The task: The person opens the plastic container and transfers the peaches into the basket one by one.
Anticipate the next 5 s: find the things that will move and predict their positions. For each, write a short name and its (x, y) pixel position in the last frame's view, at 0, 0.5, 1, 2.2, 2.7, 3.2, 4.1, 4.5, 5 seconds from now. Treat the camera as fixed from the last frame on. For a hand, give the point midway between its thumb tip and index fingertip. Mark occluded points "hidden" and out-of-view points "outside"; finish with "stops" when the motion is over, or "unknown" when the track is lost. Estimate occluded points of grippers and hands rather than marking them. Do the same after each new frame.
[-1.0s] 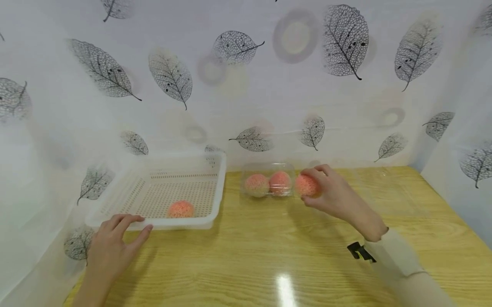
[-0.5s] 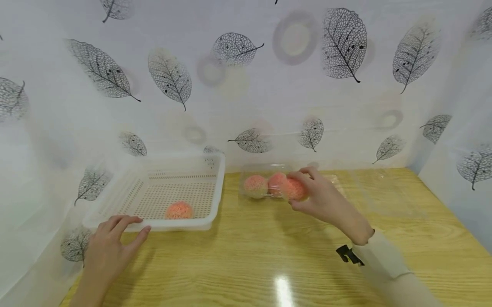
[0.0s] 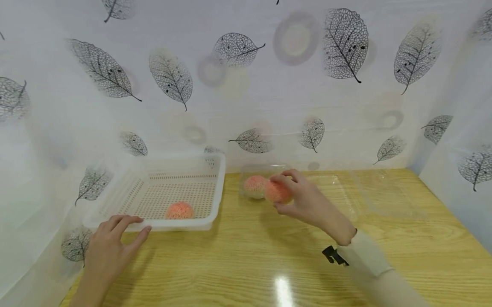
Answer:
pink peach: (277, 191) (266, 192) (251, 193) (231, 192) (215, 192) (200, 195) (193, 202) (193, 206) (194, 209)
right hand: (272, 194) (262, 196) (247, 197) (226, 195) (211, 195) (197, 198) (191, 203) (192, 206) (192, 211)

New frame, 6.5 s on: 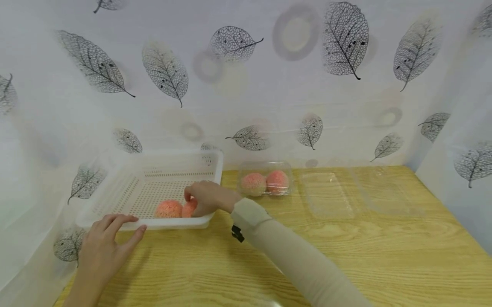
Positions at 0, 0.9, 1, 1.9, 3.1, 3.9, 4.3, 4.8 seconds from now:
clear plastic clamshell container: (265, 179) (265, 179) (265, 179) (265, 179) (266, 180) (266, 180) (267, 182) (268, 191)
pink peach: (278, 182) (278, 182) (278, 182) (278, 182) (275, 182) (275, 184) (276, 186) (278, 196)
pink and yellow peach: (253, 184) (253, 184) (253, 184) hidden (255, 185) (255, 185) (255, 186) (257, 196)
right hand: (190, 209) (200, 197) (203, 196) (237, 185) (267, 181) (270, 186) (271, 185) (273, 201)

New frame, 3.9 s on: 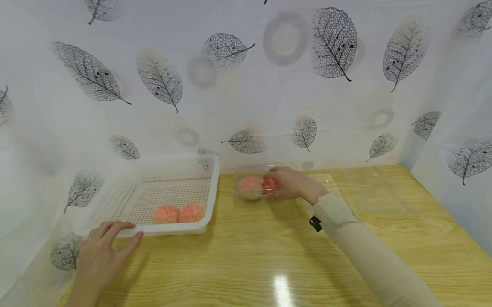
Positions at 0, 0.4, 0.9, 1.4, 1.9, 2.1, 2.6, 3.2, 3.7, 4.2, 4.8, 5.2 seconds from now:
clear plastic clamshell container: (261, 182) (261, 184) (262, 193) (265, 200) (265, 205) (266, 207) stops
pink peach: (271, 186) (272, 188) (274, 198) (277, 207) (278, 211) (278, 212) (277, 214) hidden hidden hidden (283, 209) (283, 209)
pink and yellow peach: (250, 188) (250, 188) (252, 198) (254, 207) (255, 212) stops
left hand: (137, 233) (137, 233) (144, 232) (177, 231) (229, 244) (237, 239) (242, 232) (241, 228) stops
right hand: (266, 189) (267, 187) (268, 204) (272, 211) (276, 215) (278, 217) (271, 217) (255, 213) stops

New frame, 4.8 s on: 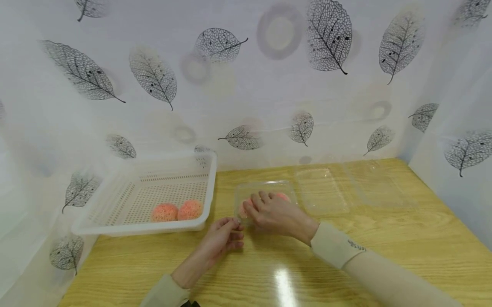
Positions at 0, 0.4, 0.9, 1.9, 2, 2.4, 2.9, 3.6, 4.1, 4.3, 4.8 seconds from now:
left hand: (239, 222) (240, 223) (238, 223) (253, 228) (255, 227) (255, 226) (255, 225) (254, 225) (236, 222) stops
right hand: (251, 210) (252, 209) (253, 218) (298, 221) (299, 221) (298, 219) (295, 217) (294, 214) (298, 215) (296, 211) (293, 194)

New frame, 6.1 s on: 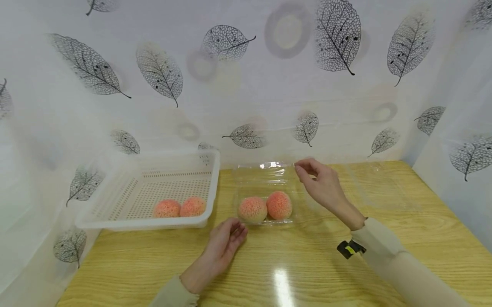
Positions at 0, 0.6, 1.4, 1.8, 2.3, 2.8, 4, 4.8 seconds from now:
right hand: (296, 167) (294, 164) (293, 157) (293, 155) (292, 156) (291, 157) (282, 172) (280, 188)

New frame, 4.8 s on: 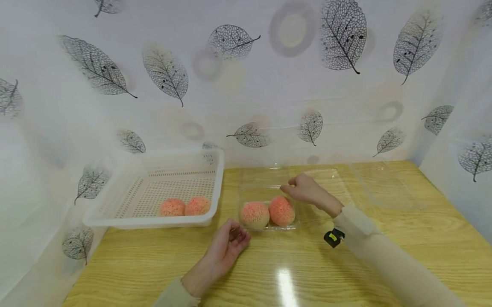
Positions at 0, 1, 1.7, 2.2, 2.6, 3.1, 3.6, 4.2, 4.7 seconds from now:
pink peach: (282, 211) (282, 211) (281, 212) (278, 210) (276, 210) (277, 208) (278, 203) (279, 200) (274, 198)
left hand: (238, 227) (251, 245) (242, 226) (196, 216) (170, 222) (165, 222) stops
right hand: (284, 187) (279, 195) (279, 210) (275, 211) (273, 211) (271, 211) (273, 206) (275, 203) (271, 201)

